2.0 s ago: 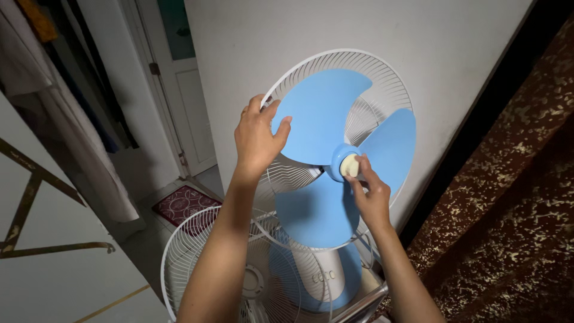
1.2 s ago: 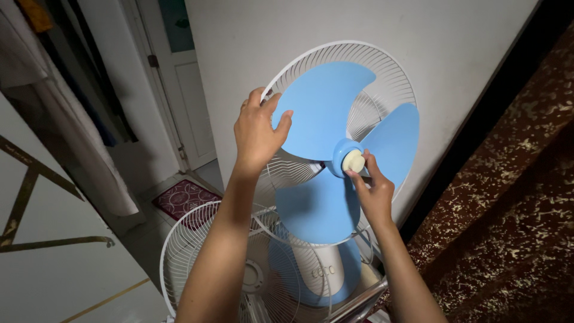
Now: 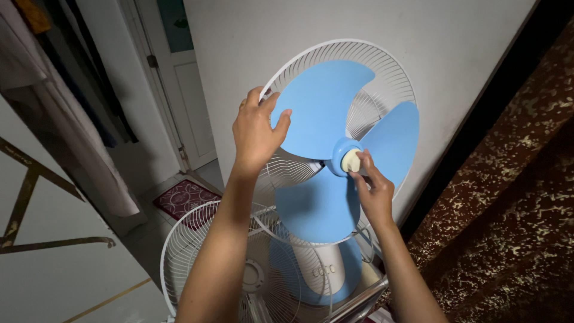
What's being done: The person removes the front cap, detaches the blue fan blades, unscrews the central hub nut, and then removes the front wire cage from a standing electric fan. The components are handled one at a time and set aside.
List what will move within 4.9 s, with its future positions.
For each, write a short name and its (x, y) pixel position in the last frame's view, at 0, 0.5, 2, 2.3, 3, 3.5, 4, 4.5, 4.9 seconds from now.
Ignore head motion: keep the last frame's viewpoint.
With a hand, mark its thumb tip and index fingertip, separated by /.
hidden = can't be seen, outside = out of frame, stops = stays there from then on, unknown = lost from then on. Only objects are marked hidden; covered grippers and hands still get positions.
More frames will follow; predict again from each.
cream plastic hub nut: (352, 161) (354, 165) (386, 211) (388, 237) (301, 267) stops
left hand: (288, 114)/(277, 94) (288, 114)/(278, 94) (289, 126)/(270, 103) (293, 140)/(269, 109) (289, 145)/(270, 116) (291, 147)/(273, 119) (299, 146)/(277, 118) (323, 190)/(317, 173) (329, 186)/(319, 181)
right hand: (351, 172)/(359, 152) (347, 174)/(360, 149) (397, 212)/(386, 207) (397, 237)/(389, 233) (301, 272)/(304, 257) (354, 245)/(349, 244) (399, 196)/(391, 195) (369, 163)/(357, 165) (367, 160)/(368, 151)

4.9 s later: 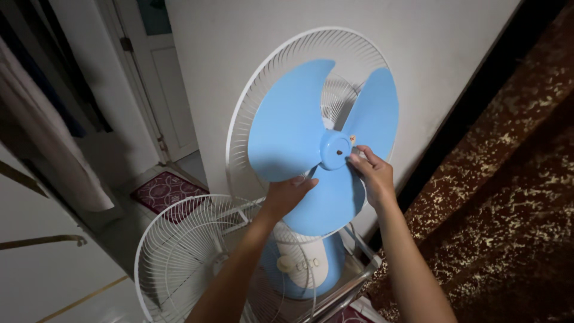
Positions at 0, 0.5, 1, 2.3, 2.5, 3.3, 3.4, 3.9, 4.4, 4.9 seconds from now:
blue three-blade fan propeller: (335, 150) (331, 144) (325, 142) (323, 145) (323, 144) (316, 140) (315, 141) (310, 140) (314, 141) (317, 144)
left hand: (315, 183)/(305, 177) (330, 172)/(328, 162) (327, 165)/(323, 150) (325, 171)/(322, 154) (323, 168)/(320, 154) (322, 174)/(316, 149) (323, 175)/(316, 149) stops
right hand: (354, 156)/(355, 147) (342, 153)/(361, 126) (340, 152)/(361, 127) (356, 161)/(361, 140) (358, 167)/(347, 160) (340, 160)/(334, 167) stops

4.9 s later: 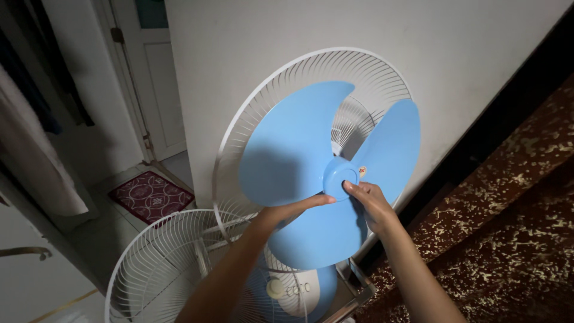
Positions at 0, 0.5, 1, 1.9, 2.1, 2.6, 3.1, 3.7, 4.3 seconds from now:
left hand: (333, 201)/(326, 179) (334, 203)/(326, 177) (340, 203)/(332, 185) (342, 198)/(334, 189) (343, 196)/(338, 187) stops

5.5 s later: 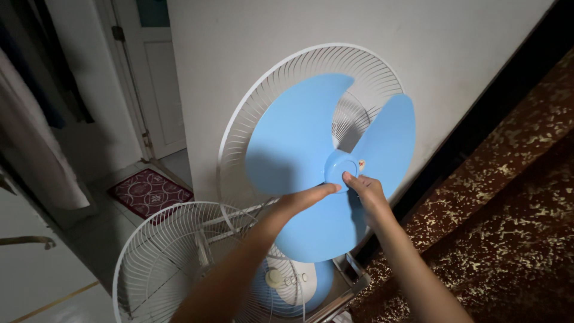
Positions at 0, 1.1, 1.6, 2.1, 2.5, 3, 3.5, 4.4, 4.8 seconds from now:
left hand: (337, 186)/(332, 176) (340, 193)/(335, 184) (333, 189)/(334, 173) (340, 193)/(334, 181) (337, 191)/(338, 182) (332, 187)/(333, 175) (326, 193)/(322, 181) (311, 185)/(317, 183) (307, 187)/(313, 185)
right hand: (345, 175)/(343, 186) (346, 179)/(341, 188) (344, 180)/(330, 191) (344, 180)/(341, 190) (347, 178)/(339, 189) (343, 177)/(334, 188) (344, 177)/(340, 185) stops

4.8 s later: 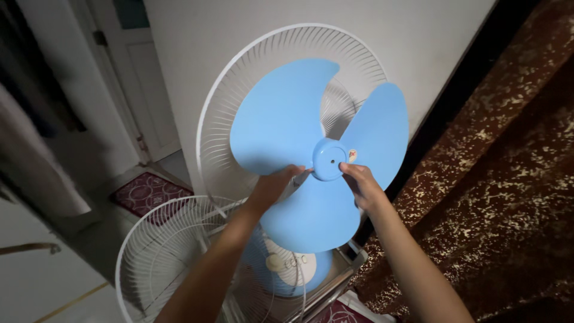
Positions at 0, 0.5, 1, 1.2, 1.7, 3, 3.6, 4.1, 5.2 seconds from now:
blue three-blade fan propeller: (330, 160) (327, 161) (327, 161) (327, 162) (329, 160) (313, 155) (284, 171) (250, 181) (161, 190)
left hand: (298, 171)/(304, 169) (297, 171)/(301, 171) (294, 174)/(295, 175) (296, 174)/(301, 173) (294, 177)/(300, 170) (283, 178)/(276, 172) (255, 206)/(246, 203) (211, 223)/(231, 209) (117, 269)/(137, 238)
right hand: (343, 164)/(334, 169) (339, 165)/(331, 171) (340, 166)/(332, 172) (340, 166)/(332, 173) (342, 164)/(334, 170) (330, 156)/(319, 162) (303, 168)/(291, 174) (271, 175)/(261, 183) (275, 194)/(263, 193)

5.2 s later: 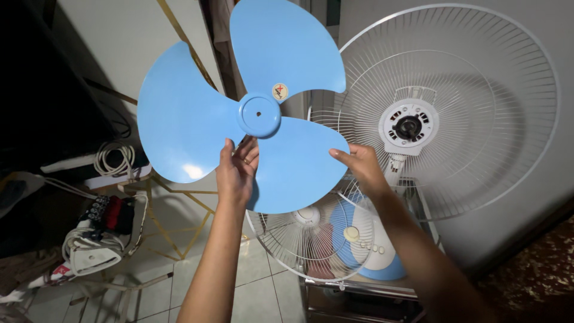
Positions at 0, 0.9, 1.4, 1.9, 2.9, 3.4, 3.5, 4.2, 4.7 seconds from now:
blue three-blade fan propeller: (259, 115) (234, 140) (242, 160) (269, 169) (306, 180) (312, 186) (312, 188) (313, 194) (315, 195)
left hand: (226, 140)/(243, 137) (207, 161)/(214, 157) (221, 175)/(229, 173) (251, 178)/(258, 181) (285, 186)/(293, 188) (290, 190)/(300, 193) (290, 192)/(301, 195) (292, 198)/(300, 199) (293, 201)/(302, 203)
right hand: (332, 152)/(329, 151) (307, 181)/(299, 178) (306, 200)/(300, 197) (324, 214)/(321, 209) (357, 226)/(355, 223) (362, 231)/(361, 228) (363, 232)/(362, 229) (368, 236)/(370, 226) (362, 238)/(359, 232)

